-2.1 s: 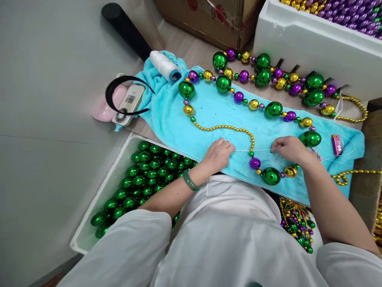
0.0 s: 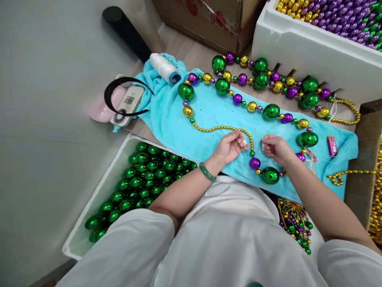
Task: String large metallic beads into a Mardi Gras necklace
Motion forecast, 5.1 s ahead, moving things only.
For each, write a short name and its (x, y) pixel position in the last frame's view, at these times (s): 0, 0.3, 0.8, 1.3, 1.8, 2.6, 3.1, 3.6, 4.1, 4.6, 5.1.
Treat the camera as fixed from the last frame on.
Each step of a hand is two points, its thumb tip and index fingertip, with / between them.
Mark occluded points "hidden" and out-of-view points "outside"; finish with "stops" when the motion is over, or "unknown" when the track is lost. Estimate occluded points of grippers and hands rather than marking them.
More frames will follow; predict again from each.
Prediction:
left hand: (241, 130)/(240, 138) (251, 137)/(247, 141) (253, 136)/(255, 140) (262, 140)/(269, 134) (262, 142)/(266, 145) (259, 143)/(263, 140) (258, 142)/(263, 138) (249, 140)/(252, 140) (241, 144)/(240, 148) (251, 127)/(245, 134) (253, 129)/(248, 136)
right hand: (261, 140)/(267, 141) (265, 137)/(272, 138) (274, 135)/(278, 137) (268, 140)/(269, 143) (260, 135)/(256, 132) (266, 141)/(262, 143) (256, 149)/(254, 147) (267, 147)/(266, 148) (288, 143)/(287, 143) (268, 135)/(272, 136) (268, 134)/(271, 135)

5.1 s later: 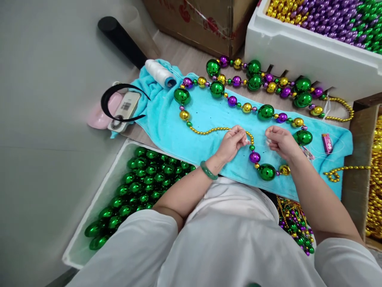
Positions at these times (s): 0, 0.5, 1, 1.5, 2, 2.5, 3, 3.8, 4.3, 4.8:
green, purple and gold bead necklace: (247, 120) (251, 122) (257, 124) (260, 92) (298, 72) hidden hidden hidden hidden (248, 115)
left hand: (248, 131)/(243, 137) (263, 143)/(264, 133) (256, 106)/(252, 110) outside unknown
right hand: (263, 135)/(266, 135) (259, 136)/(257, 141) (256, 150)/(259, 118) (264, 120)/(262, 104) (339, 93)/(324, 84) outside/(360, 44) unknown

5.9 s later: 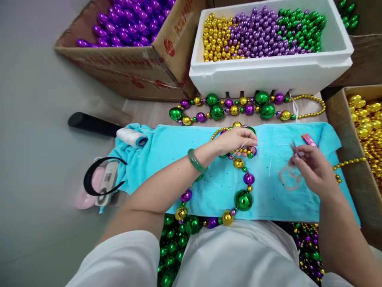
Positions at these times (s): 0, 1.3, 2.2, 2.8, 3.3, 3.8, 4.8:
pink thread snips: (296, 151) (257, 151) (258, 152) (283, 155) stops
pink lighter: (309, 141) (309, 141) (309, 141) (309, 141) (309, 141) (308, 139) (277, 134)
left hand: (259, 145)/(255, 145) (255, 140)/(253, 142) (255, 138)/(253, 139) (255, 132)/(260, 120) (247, 137)/(251, 124) (260, 144)/(263, 142) (258, 132)/(257, 126)
right hand: (291, 161)/(290, 151) (258, 154)/(251, 155) (257, 153)/(254, 159) (245, 150)/(245, 128) (247, 153)/(246, 140) (306, 138)/(304, 136) (285, 129)/(269, 139)

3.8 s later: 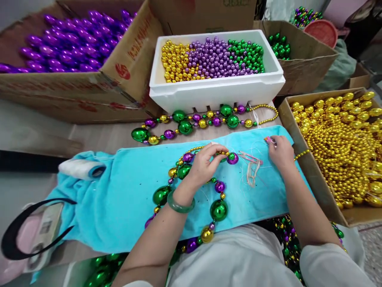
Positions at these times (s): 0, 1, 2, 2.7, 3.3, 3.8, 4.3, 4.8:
green, purple and gold bead necklace: (200, 191) (196, 188) (195, 186) stops
pink lighter: (270, 141) (240, 142) (240, 148) (237, 151) stops
left hand: (225, 155)/(228, 153) (220, 144)/(220, 139) (225, 153)/(226, 144) (224, 150)/(220, 142) stops
right hand: (266, 142)/(266, 140) (242, 138)/(234, 148) (241, 138)/(236, 155) (233, 143)/(231, 154) stops

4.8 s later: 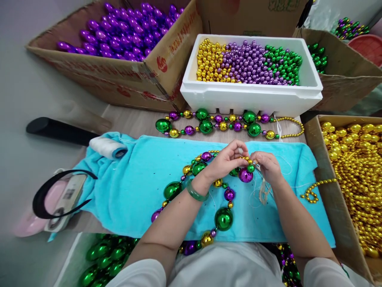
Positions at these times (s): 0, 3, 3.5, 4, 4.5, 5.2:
green, purple and gold bead necklace: (212, 191) hidden hidden outside hidden hidden
pink lighter: (256, 163) (278, 155) stops
beige looped band: (264, 192) (264, 192) (264, 192) (264, 192) (266, 185) (285, 161)
long needle with white thread: hidden hidden (277, 199) (277, 199) (273, 193) (268, 184)
left hand: (249, 163)/(245, 152) outside (272, 187)/(264, 181) (208, 205)/(218, 200) (211, 201)/(212, 202) (245, 201)/(245, 203)

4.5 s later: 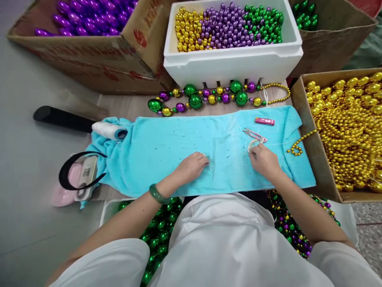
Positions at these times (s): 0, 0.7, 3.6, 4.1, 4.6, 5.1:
beige looped band: (254, 146) (270, 122) (270, 122) (270, 122) (270, 122) (267, 120)
long needle with white thread: (261, 152) (256, 145) stops
left hand: (206, 164)/(207, 165) (235, 159)/(236, 162) (237, 124)/(239, 124) (284, 195)/(283, 194) (193, 135)/(196, 130) (175, 129)/(169, 119)
right hand: (251, 153)/(250, 154) (267, 142)/(264, 143) unknown

